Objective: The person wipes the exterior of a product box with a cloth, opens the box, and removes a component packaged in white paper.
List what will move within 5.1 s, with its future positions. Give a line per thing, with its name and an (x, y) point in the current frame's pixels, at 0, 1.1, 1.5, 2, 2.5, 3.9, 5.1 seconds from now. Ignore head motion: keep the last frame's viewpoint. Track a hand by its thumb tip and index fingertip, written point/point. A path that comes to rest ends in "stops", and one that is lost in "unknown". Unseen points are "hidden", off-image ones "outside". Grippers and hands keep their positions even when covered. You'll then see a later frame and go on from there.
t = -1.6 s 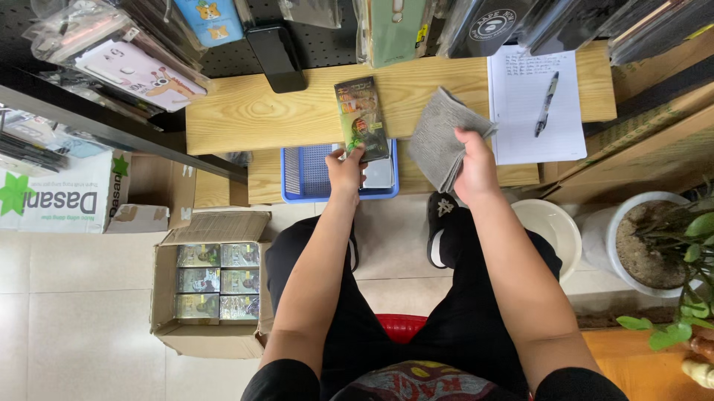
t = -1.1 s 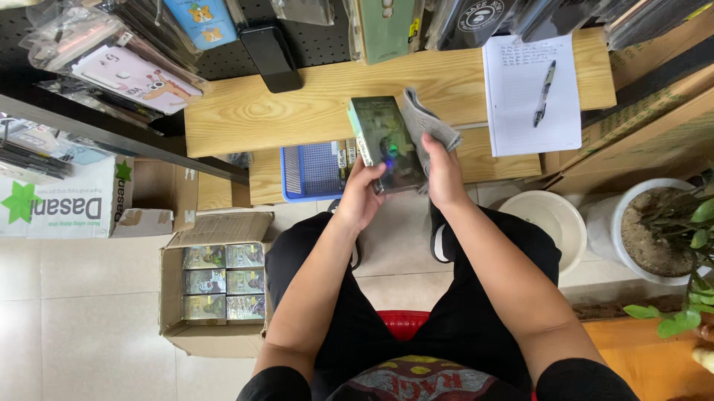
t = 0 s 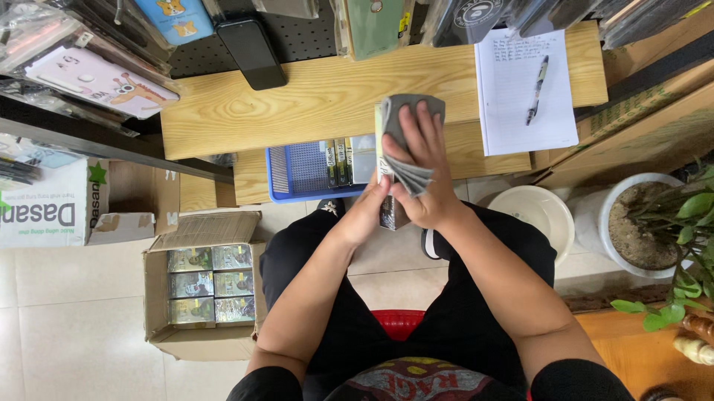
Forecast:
shiny holographic product box: (388, 178) (418, 174) (374, 143) (323, 132) (368, 141) (298, 120) (331, 138)
folded grey cloth: (411, 143) (445, 129) (388, 159) (347, 198) (455, 140) (397, 179) (365, 210)
left hand: (389, 175)/(396, 150) (388, 170)/(402, 144) (356, 161)/(386, 143) (292, 153)/(340, 138) (346, 156)/(353, 130) (284, 137)/(287, 115) (307, 142)/(334, 132)
right hand: (393, 195)/(384, 143) (443, 177)/(443, 106) (376, 213)/(355, 168) (344, 256)/(317, 226) (484, 168)/(459, 120) (428, 167)/(415, 147) (388, 266)/(347, 220)

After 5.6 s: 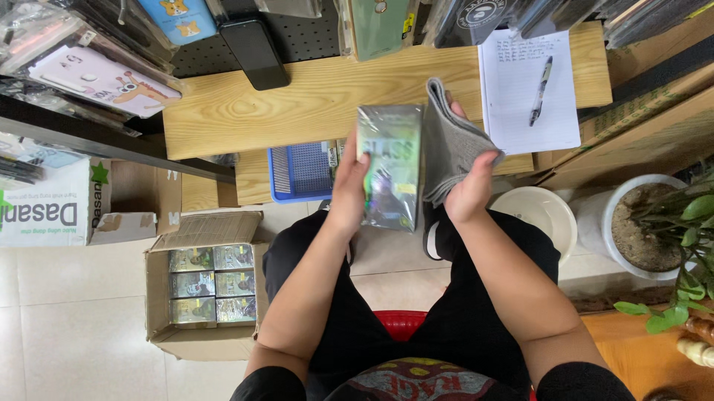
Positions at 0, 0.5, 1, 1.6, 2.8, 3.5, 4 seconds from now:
shiny holographic product box: (390, 167) (372, 159) (318, 135) (301, 131) (326, 136) (337, 135) (367, 157)
folded grey cloth: (452, 143) (407, 157) (374, 193) (386, 196) (371, 199) (360, 206) (458, 139)
left hand: (363, 155)/(356, 123) (353, 152)/(344, 120) (291, 139)/(283, 118) (276, 140)/(263, 123) (299, 139)/(295, 118) (335, 150)/(308, 134) (347, 152)/(364, 148)
right hand: (495, 159)/(455, 107) (407, 195)/(390, 144) (378, 224)/(351, 181) (408, 195)/(364, 174) (393, 247)/(348, 207) (377, 261)/(338, 219) (485, 120)/(481, 107)

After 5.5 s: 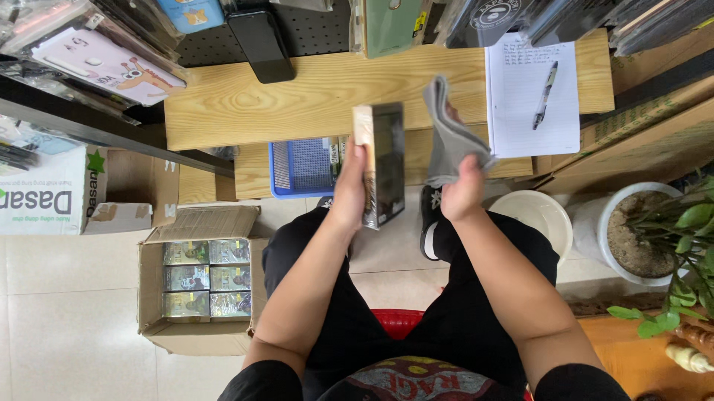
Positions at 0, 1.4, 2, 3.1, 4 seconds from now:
shiny holographic product box: (382, 164) (303, 135) (396, 200) (352, 144) (356, 142)
folded grey cloth: (452, 136) (390, 188) (408, 150) (446, 142) (379, 196)
left hand: (369, 150)/(365, 129) (260, 131)/(292, 109) (385, 166)/(405, 149) (323, 135)/(331, 123) (332, 135)/(331, 115)
right hand: (472, 166)/(450, 133) (402, 189)/(390, 164) (396, 183)/(391, 135) (492, 138)/(458, 120) (390, 247)/(355, 207)

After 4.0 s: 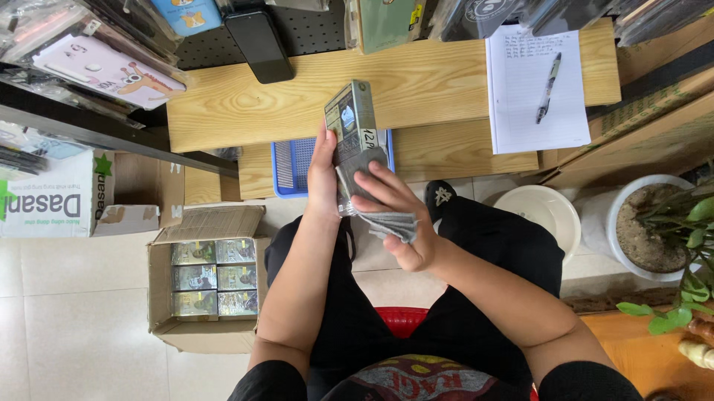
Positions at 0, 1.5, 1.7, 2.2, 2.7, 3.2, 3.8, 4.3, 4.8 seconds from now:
shiny holographic product box: (355, 140) (351, 149) (332, 140) (318, 134) (401, 171) (366, 156) (325, 138) (313, 137) (403, 149)
folded grey cloth: (376, 195) (392, 171) (382, 185) (397, 198) (447, 143) (407, 161) (382, 191) (401, 192) (461, 138)
left hand: (330, 134)/(330, 114) (325, 138)/(308, 115) (304, 134)/(290, 115) (289, 125)/(274, 110) (384, 165)/(365, 128) (344, 146)/(320, 115) (300, 130)/(285, 114) (277, 129)/(270, 122) (399, 174)/(385, 150)
right hand: (387, 246)/(353, 207) (398, 195)/(377, 151) (388, 213)/(363, 173) (428, 197)/(377, 178) (482, 145)/(434, 102) (415, 178)/(397, 135) (390, 216)/(361, 180) (431, 172)/(410, 148) (483, 179)/(444, 125)

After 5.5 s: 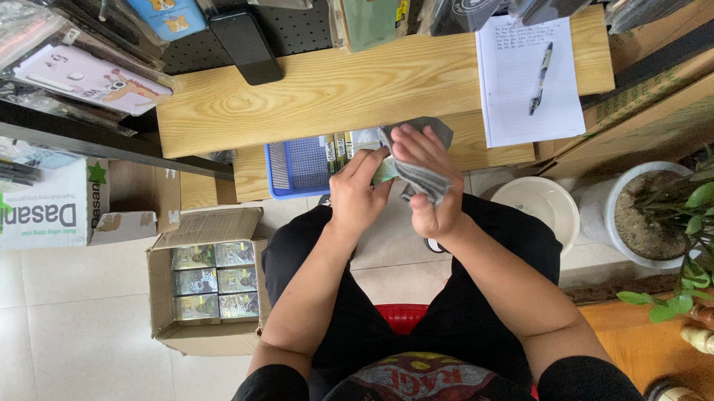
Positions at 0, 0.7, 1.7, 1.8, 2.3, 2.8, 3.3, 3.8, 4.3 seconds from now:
shiny holographic product box: (388, 165) (385, 142) (378, 165) (378, 166) (395, 149) (388, 157) (376, 162) (317, 130) (327, 120)
folded grey cloth: (419, 158) (439, 137) (406, 150) (405, 148) (440, 138) (411, 140) (425, 138) (393, 165) (388, 172)
left hand: (391, 173)/(392, 157) (377, 163)/(373, 144) (390, 172)/(382, 155) (387, 170)/(380, 156) (386, 168)/(381, 152) (386, 171)/(384, 151) (385, 163)/(367, 140) (312, 139)/(316, 130) (340, 137)/(342, 136)
right hand: (420, 210)/(393, 148) (492, 108)/(459, 112) (407, 193)/(387, 154) (407, 190)/(389, 153) (465, 118)/(471, 127) (417, 161)/(399, 132) (449, 120)/(442, 126) (421, 160)/(419, 145) (405, 180)/(406, 150)

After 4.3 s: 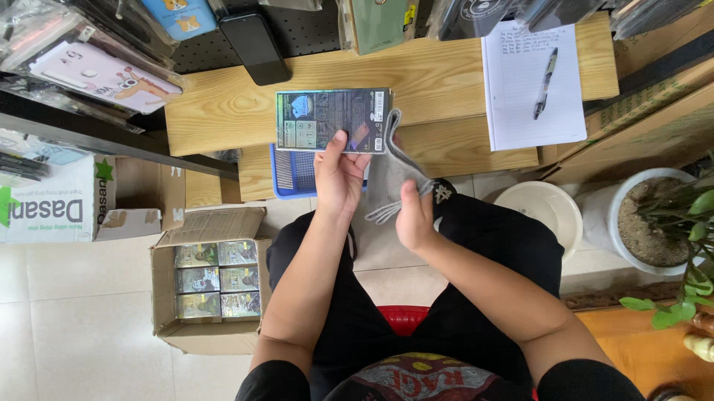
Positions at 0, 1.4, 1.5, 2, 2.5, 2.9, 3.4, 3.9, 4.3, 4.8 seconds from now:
shiny holographic product box: (334, 120) (359, 138) (365, 139) (355, 129) (370, 140) (355, 138) (323, 128) (344, 133) (374, 149) (351, 142)
folded grey cloth: (393, 173) (433, 139) (438, 134) (379, 172) (444, 128) (424, 146) (396, 177) (431, 140) (437, 136) (413, 157)
left hand: (345, 137)/(348, 136) (370, 152)/(367, 147) (364, 146)/(368, 146) (350, 143)/(366, 145) (363, 151)/(373, 153) (371, 157)/(369, 152) (342, 150)/(340, 143) (365, 156)/(355, 148) (396, 166)/(383, 150) (371, 156)/(362, 147)
right hand: (410, 180)/(411, 151) (443, 151)/(439, 124) (455, 145)/(448, 117) (377, 231)/(367, 173) (465, 129)/(450, 112) (430, 160)/(430, 128) (406, 175)/(382, 172) (460, 135)/(438, 118) (476, 129)/(446, 105) (452, 139)/(419, 121)

